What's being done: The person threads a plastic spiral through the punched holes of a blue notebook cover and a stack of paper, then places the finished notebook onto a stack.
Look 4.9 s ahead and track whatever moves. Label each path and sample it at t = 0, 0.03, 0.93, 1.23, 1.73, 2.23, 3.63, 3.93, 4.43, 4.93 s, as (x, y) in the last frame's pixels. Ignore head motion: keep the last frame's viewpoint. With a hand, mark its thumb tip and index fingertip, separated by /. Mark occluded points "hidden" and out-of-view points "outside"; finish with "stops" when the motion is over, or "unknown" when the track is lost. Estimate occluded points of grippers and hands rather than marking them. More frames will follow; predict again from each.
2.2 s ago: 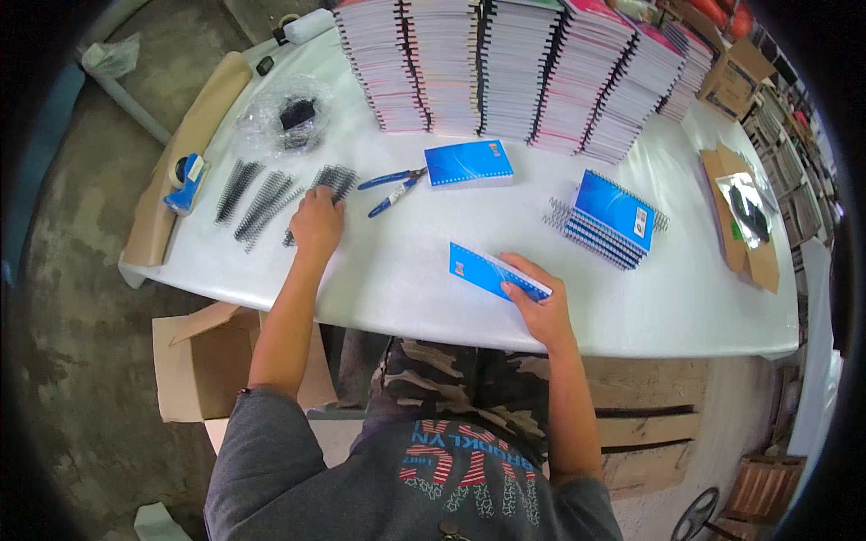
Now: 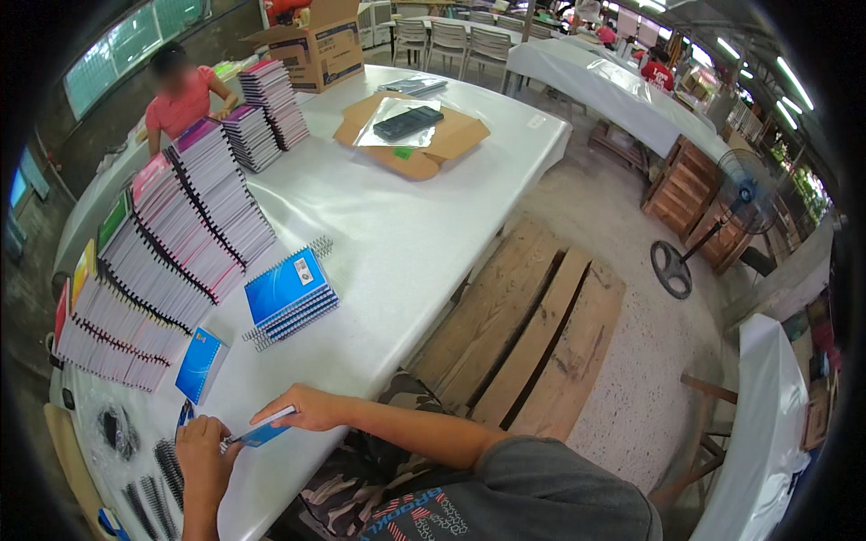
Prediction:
blue notebook: (267, 429) (266, 428) (290, 474) (292, 474) (292, 465) (304, 479) (295, 477) (289, 460) (282, 272) (286, 279)
black plastic spiral coil: (227, 442) (227, 442) (229, 488) (236, 480) (248, 467) (246, 488) (290, 457) (283, 434) (299, 288) (284, 259)
left hand: (238, 448)/(225, 437) (241, 450)/(227, 438) (268, 475)/(183, 476) (278, 484)/(178, 474) (357, 509)/(285, 468) (325, 473)/(232, 460) (278, 475)/(269, 472) (265, 458)/(251, 436) (247, 294)/(240, 290) (251, 305)/(249, 301)
right hand: (276, 426)/(252, 419) (277, 427)/(253, 421) (303, 469)/(271, 476) (308, 469)/(275, 466) (297, 464)/(254, 435) (300, 475)/(256, 455) (288, 470)/(287, 454) (290, 456)/(278, 436) (314, 270)/(332, 253) (314, 278)/(320, 255)

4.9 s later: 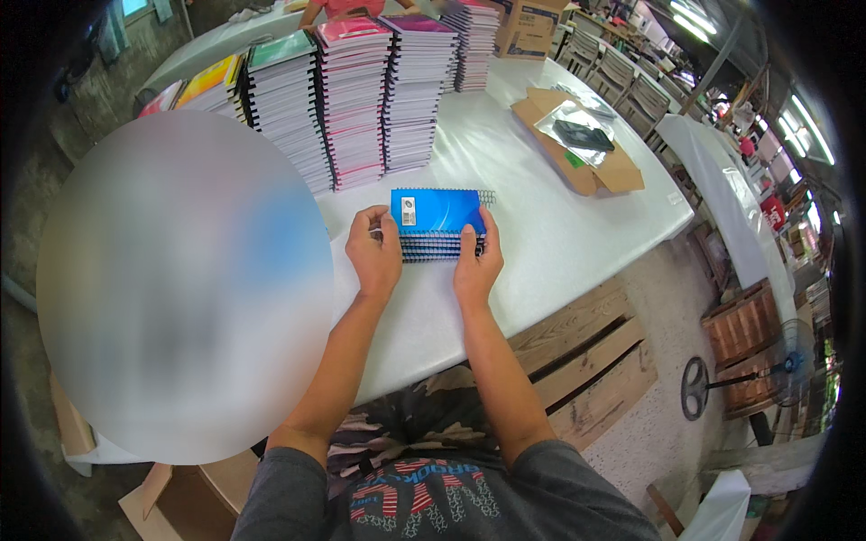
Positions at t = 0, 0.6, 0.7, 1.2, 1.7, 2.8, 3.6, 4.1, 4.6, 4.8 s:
blue notebook: (286, 241) (286, 241) (280, 232) (307, 315) (332, 337) (336, 338) (336, 343) (337, 354) (331, 383) (327, 401)
black plastic spiral coil: hidden hidden hidden hidden hidden (283, 341) (274, 343) (288, 351) (264, 356) (278, 391)
left hand: (387, 214)/(384, 210) (322, 217)/(304, 196) (290, 248)/(280, 232) (259, 333)/(247, 303) (310, 347)/(304, 324) (277, 344)/(285, 354) (289, 356)/(282, 334) (292, 375)/(288, 333) (347, 432)/(293, 377) (328, 415)/(252, 369)
right hand: (468, 226)/(480, 209) (484, 233)/(513, 215) (472, 235)/(505, 215) (340, 336)/(334, 302) (352, 329)/(360, 314) (355, 338)/(342, 320) (349, 344)/(333, 328) (348, 356)/(330, 343) (351, 387)/(324, 368) (349, 399)/(318, 386)

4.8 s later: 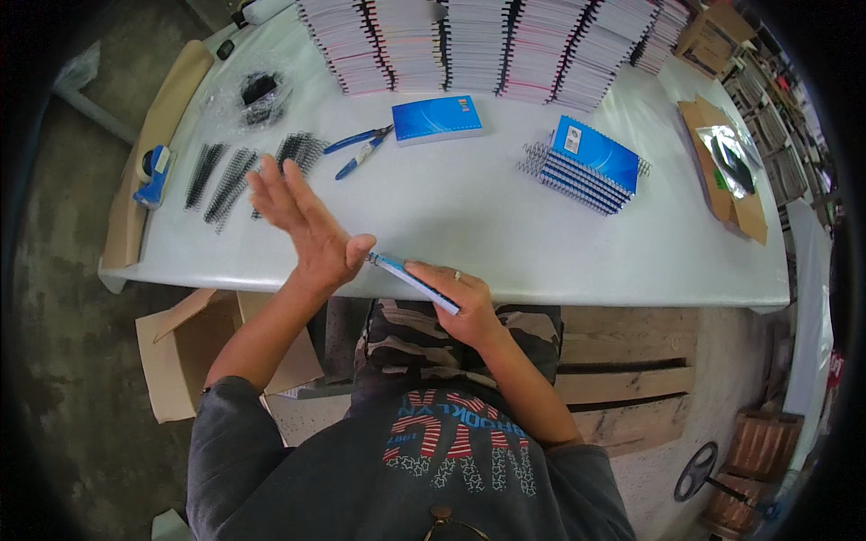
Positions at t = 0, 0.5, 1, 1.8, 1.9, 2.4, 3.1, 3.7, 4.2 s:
blue notebook: (417, 283) (428, 287) (437, 291) (480, 273) (484, 281) (474, 302) (468, 310) (595, 142) (591, 150)
black plastic spiral coil: (368, 256) (359, 242) (370, 228) (511, 246) (496, 238) (485, 256) (522, 290) (614, 129) (611, 137)
left hand: (405, 301)/(353, 222) (413, 352)/(412, 277) (440, 326)/(416, 250) (462, 234)/(468, 218) (470, 236)/(476, 224) (465, 250)/(472, 242) (454, 285)/(450, 273) (569, 119)/(552, 101) (555, 137)/(547, 130)
right hand: (435, 293)/(414, 265) (435, 292)/(421, 264) (421, 299)/(417, 262) (474, 258)/(490, 206) (490, 244)/(498, 236) (487, 254)/(492, 251) (489, 263)/(494, 247) (654, 190)/(655, 176) (623, 176)/(627, 180)

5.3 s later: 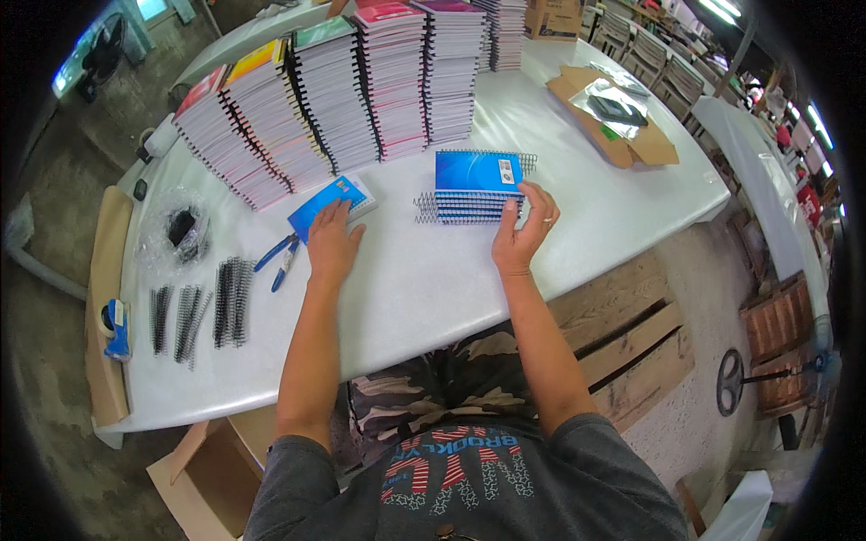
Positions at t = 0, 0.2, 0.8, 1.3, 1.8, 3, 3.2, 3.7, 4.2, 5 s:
blue notebook: (326, 207) (330, 204) (329, 193) (331, 213) (333, 232) (355, 271) (370, 252) (364, 298) (381, 299) (384, 294)
left hand: (353, 217)/(347, 197) (349, 217)/(345, 202) (335, 205)/(334, 191) (382, 219)/(377, 214) (350, 259)/(337, 247) (364, 291)/(370, 274) (349, 272)/(349, 260) (305, 328)/(289, 295) (326, 316)/(324, 299) (308, 306)/(312, 318)
right hand: (512, 199)/(523, 185) (502, 203)/(512, 187) (508, 236)/(527, 212) (502, 240)/(516, 222) (350, 318)/(348, 308) outside outside (376, 301)/(359, 288) (383, 307)/(369, 289) (389, 299)/(375, 284)

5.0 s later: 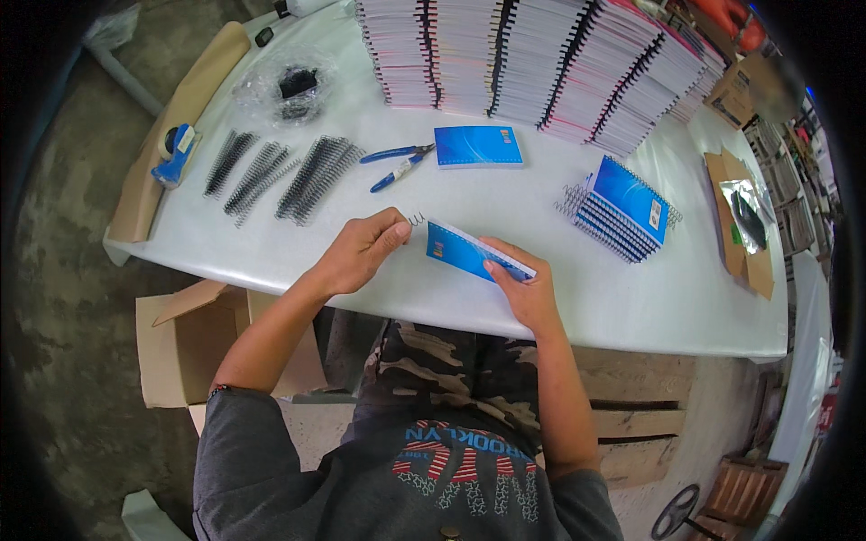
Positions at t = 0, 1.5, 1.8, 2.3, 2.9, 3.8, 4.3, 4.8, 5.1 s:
blue notebook: (476, 254) (469, 265) (461, 286) (456, 307) (462, 309) (517, 300) (515, 323) (504, 330) (579, 290)
black plastic spiral coil: (410, 220) (422, 235) (391, 223) (384, 248) (401, 251) (541, 255) (522, 283) (547, 323) (608, 312)
left hand: (407, 228)/(401, 241) (417, 249)/(433, 216) (430, 350)/(431, 279) (434, 344)/(416, 263) (446, 351)/(437, 274) (510, 341)/(505, 262) (504, 284)/(513, 271) (491, 301)/(490, 293) (529, 299)/(536, 265)
right hand: (489, 265)/(483, 243) (482, 273)/(476, 253) (472, 294)/(468, 272) (462, 314)/(448, 291) (457, 314)/(449, 285) (473, 317)/(530, 249) (520, 296)/(523, 286) (506, 321)/(514, 301) (594, 274)/(607, 251)

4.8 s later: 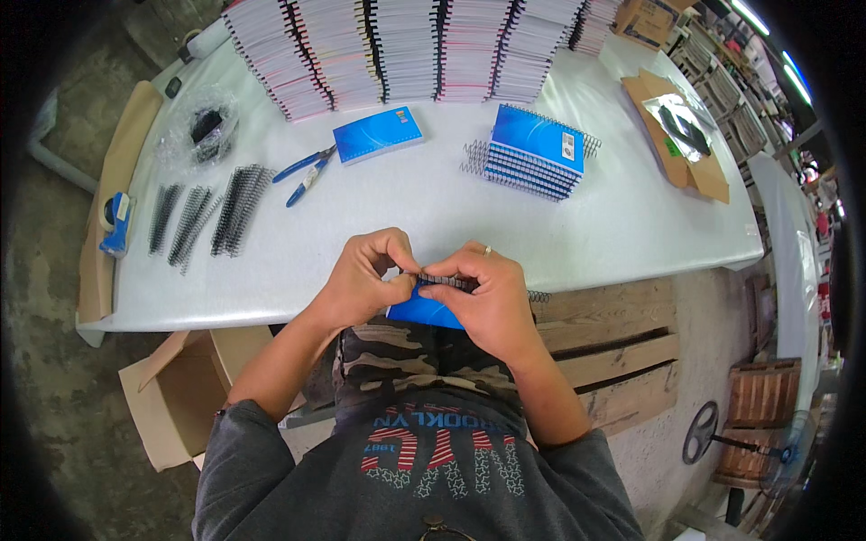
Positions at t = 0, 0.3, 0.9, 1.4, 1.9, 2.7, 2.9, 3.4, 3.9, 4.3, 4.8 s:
blue notebook: (428, 303) (491, 242) (544, 138) stops
blue notebook: (377, 134) (377, 134) (377, 134) (377, 134) (371, 137) (413, 236) (407, 243) (408, 246) (415, 243) stops
black plastic spiral coil: (467, 284) (528, 256) (554, 122) stops
black plastic spiral coil: hidden hidden hidden hidden hidden hidden hidden hidden hidden (247, 201) (318, 202)
left hand: (412, 279)/(408, 271) (445, 266)/(448, 231) (496, 122)/(488, 115) (494, 120)/(487, 112) (393, 146)/(386, 125) (376, 234)/(378, 202) (377, 247)/(371, 215) (376, 251)/(372, 219) (256, 202)/(242, 203) (260, 204)/(249, 212) (308, 211)/(315, 215)
right hand: (430, 293)/(432, 272) (503, 222)/(514, 197) (579, 168)/(588, 161) (582, 169)/(585, 159) (576, 176)/(609, 170) (432, 235)/(436, 219) (426, 250)/(440, 223) (417, 251)/(412, 228) (422, 249)/(412, 230) stops

